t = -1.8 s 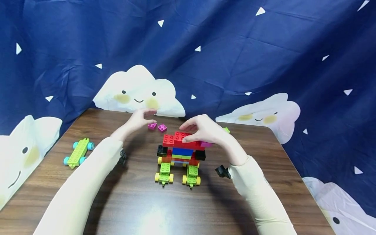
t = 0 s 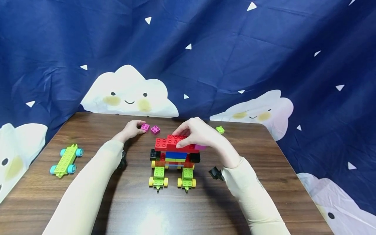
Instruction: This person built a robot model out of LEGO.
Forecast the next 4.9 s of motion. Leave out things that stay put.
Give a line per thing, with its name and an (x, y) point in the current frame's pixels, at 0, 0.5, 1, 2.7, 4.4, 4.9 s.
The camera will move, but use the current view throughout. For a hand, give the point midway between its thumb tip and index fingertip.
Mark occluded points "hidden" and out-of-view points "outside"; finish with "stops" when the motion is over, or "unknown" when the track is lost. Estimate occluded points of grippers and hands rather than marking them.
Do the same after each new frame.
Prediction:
pink square brick: (145, 127) (144, 124) (152, 119) (150, 139) (155, 139) (155, 139)
left hand: (150, 126) (149, 124) (158, 119) (158, 138) (163, 139) (163, 139)

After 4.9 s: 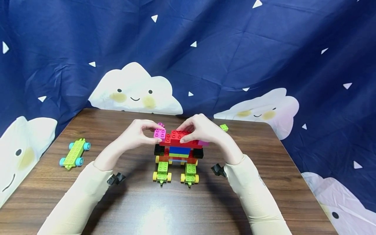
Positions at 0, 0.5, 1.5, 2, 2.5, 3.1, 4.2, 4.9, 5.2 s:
left hand: (167, 135) (167, 135) (167, 136) (167, 133) (164, 117) (165, 115) (164, 126) (164, 127) (161, 128)

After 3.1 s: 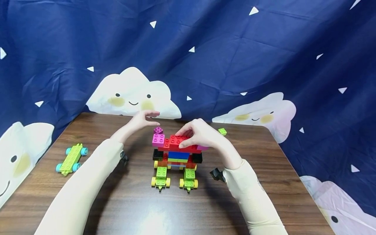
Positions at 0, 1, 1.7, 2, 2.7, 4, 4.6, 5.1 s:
pink square brick: (158, 131) (158, 131) (158, 130) (156, 131) (151, 126) (142, 127) (144, 135) (147, 135)
left hand: (164, 119) (162, 130) (162, 131) (160, 131) (157, 127) (152, 122) (153, 131) (155, 132)
right hand: (182, 141) (182, 141) (182, 141) (182, 140) (182, 140) (166, 136) stops

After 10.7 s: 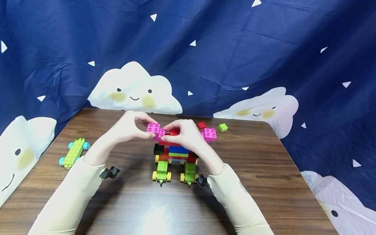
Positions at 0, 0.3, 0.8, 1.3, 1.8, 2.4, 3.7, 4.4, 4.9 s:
left hand: (161, 130) (161, 130) (163, 131) (163, 131) (163, 131) (163, 132) (162, 130) (164, 123) (179, 121)

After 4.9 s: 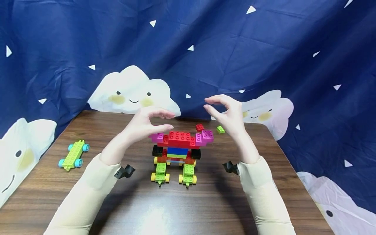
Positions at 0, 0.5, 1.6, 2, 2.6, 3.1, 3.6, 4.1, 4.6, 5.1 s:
red square brick: (200, 127) (200, 127) (200, 127) (200, 126) (199, 126) (199, 126) (200, 126) (204, 123) (210, 111) (204, 103)
left hand: (178, 123) (182, 128) (181, 136) (181, 136) (181, 136) (180, 136) (181, 136) (181, 135) (181, 135) (181, 131)
right hand: (210, 103) (215, 107) (204, 125) (204, 128) (202, 126) (204, 128) (205, 127) (208, 125) (213, 113) (207, 105)

